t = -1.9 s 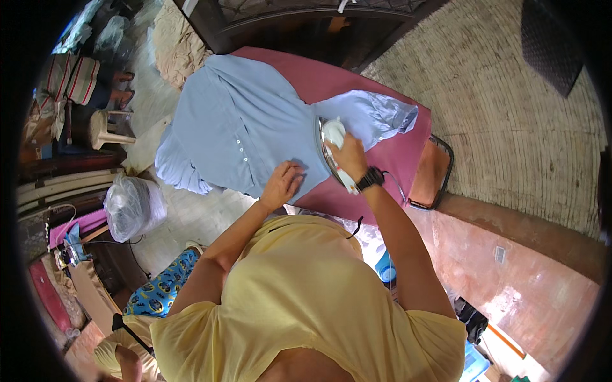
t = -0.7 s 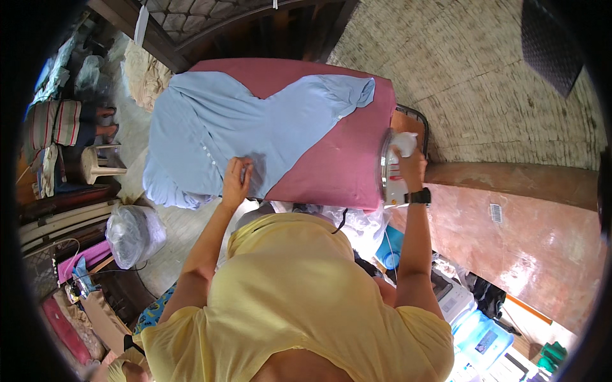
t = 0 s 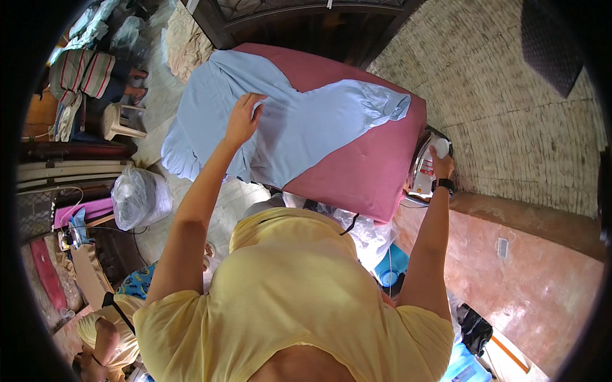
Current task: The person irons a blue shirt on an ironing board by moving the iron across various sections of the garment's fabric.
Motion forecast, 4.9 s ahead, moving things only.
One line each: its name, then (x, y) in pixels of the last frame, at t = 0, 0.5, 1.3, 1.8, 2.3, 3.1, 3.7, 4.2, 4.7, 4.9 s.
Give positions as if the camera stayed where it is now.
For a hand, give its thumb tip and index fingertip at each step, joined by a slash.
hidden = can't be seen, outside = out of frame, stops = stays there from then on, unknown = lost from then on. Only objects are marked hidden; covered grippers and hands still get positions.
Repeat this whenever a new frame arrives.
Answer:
light blue button shirt: (260, 122) (262, 122) (213, 113) (183, 89) (175, 66) (206, 38) (294, 58) (326, 30) (364, 50) (376, 78)
left hand: (262, 106)/(265, 99) (293, 92)/(299, 86) (196, 55)/(199, 55) unknown
right hand: (430, 146)/(443, 147) (431, 155)/(445, 165) (246, 160)/(250, 159) outside (247, 90)/(240, 89) (278, 56)/(270, 50) (453, 30)/(429, 25) (497, 35)/(492, 17) (521, 105)/(528, 94) (507, 149)/(517, 144)

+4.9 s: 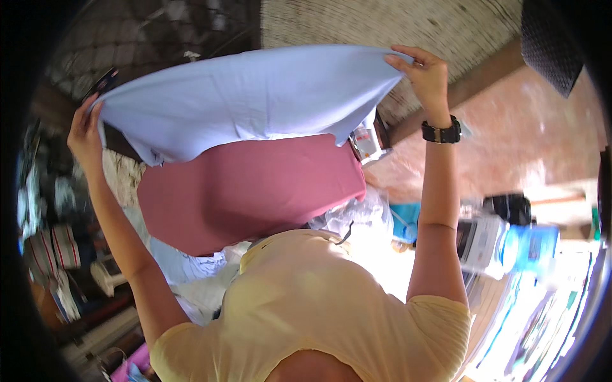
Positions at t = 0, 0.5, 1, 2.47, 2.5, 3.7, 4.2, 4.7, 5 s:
light blue button shirt: (253, 98) (276, 147) (351, 189) (342, 251) (334, 254) (231, 167) (241, 174) (247, 191) (250, 189)
left hand: (96, 105)/(94, 96) (115, 87)/(119, 81) (200, 48)/(206, 41) (130, 127)/(135, 120) (109, 136)/(114, 128) (176, 233)/(170, 238) (186, 242)/(177, 244) (161, 212)/(147, 217) (165, 192)/(154, 192)
right hand: (390, 59)/(395, 49) (412, 163)/(418, 155) (456, 263)/(461, 260) (475, 342)/(478, 326) (476, 342)/(482, 323) (325, 164)/(334, 154) (329, 183)/(335, 182) (316, 138)/(324, 125) (301, 117)/(310, 105)

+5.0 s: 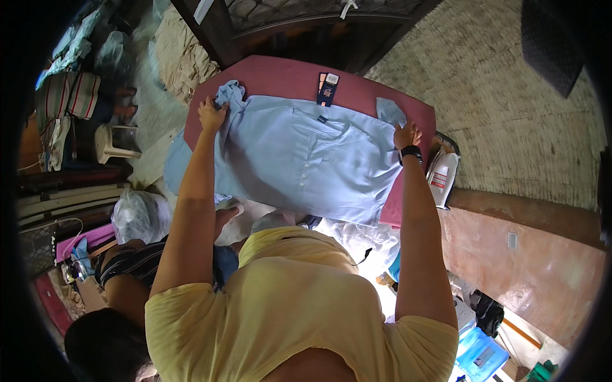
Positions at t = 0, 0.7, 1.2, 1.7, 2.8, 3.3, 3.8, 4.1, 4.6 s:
left hand: (225, 105)/(213, 97) (276, 113)/(273, 109) (265, 102)/(260, 93) (220, 180)/(206, 176) (234, 189)/(226, 178) (294, 249)/(296, 239) (292, 231)/(294, 224) (295, 238)/(296, 231) (266, 252)/(261, 246)
right hand: (397, 126)/(410, 121) (355, 137)/(361, 133) (364, 122)/(371, 117) (370, 204)/(377, 206) (378, 218)/(389, 217) (355, 252)/(349, 248) (335, 239)/(333, 234) (329, 238)/(330, 237) (319, 237)/(322, 231)

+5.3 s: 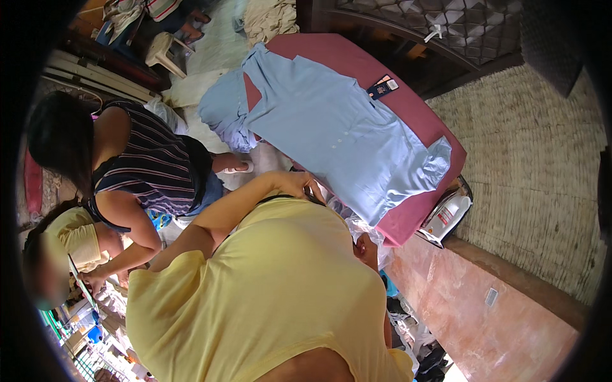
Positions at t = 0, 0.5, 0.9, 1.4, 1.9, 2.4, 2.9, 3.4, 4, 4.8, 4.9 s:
light blue button shirt: (337, 138) (337, 138) (337, 138) (337, 138) (337, 138) (340, 138) (337, 138) (360, 134) (366, 154) (362, 133) (363, 136)
left hand: (311, 209)/(323, 204) (307, 200)/(316, 192) (303, 203)/(301, 197) (286, 202)/(287, 201) (291, 138)/(289, 127) (258, 119)/(248, 105) (256, 117)/(253, 120) (243, 45)/(250, 47) (248, 11)/(255, 7) (262, 100)/(265, 97) (264, 104)/(266, 101)
right hand: (351, 244)/(357, 243) (353, 266)/(357, 266) (358, 244)/(358, 246) (349, 248)/(350, 246) (361, 215)/(366, 215) (377, 206)/(397, 211) (377, 208)/(377, 209) (462, 202)/(453, 195) (488, 218)/(488, 209) (397, 203)/(395, 202) (388, 204)/(386, 205)

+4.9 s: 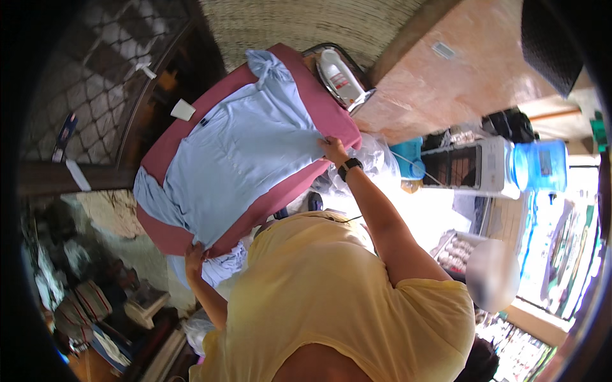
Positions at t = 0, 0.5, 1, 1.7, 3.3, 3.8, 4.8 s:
light blue button shirt: (241, 153) (236, 155) (235, 152) (242, 144) (238, 154) (235, 162) (241, 166)
left hand: (197, 241)/(196, 238) (204, 232)/(199, 238) (214, 203)/(207, 207) (241, 190)/(232, 191) (206, 238)/(208, 237) (207, 232)/(209, 237) (217, 243)/(209, 249)
right hand: (315, 139)/(316, 139) (312, 143)/(317, 139) (309, 139)/(313, 136) (298, 144)/(301, 139) (315, 142)/(316, 152) (326, 139)/(327, 143) (325, 140)/(331, 137)

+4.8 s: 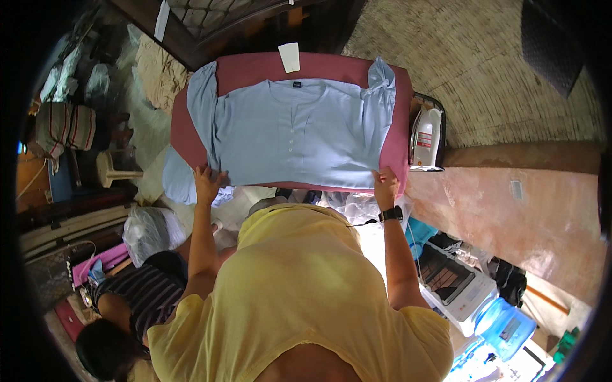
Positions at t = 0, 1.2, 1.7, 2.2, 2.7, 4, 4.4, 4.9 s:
light blue button shirt: (295, 134) (302, 124) (300, 148) (292, 147) (295, 5) (299, 143) (301, 134) (299, 136)
left hand: (220, 173)/(210, 172) (187, 107)/(192, 102) (224, 159)/(225, 156) (139, 113)/(155, 106) unknown
right hand: (373, 173)/(379, 174) (394, 100)/(392, 89) (356, 173)/(367, 172) (473, 141)/(466, 125) (575, 92)/(577, 75) (388, 180)/(393, 180) (381, 103)/(396, 102) (389, 97)/(394, 86)

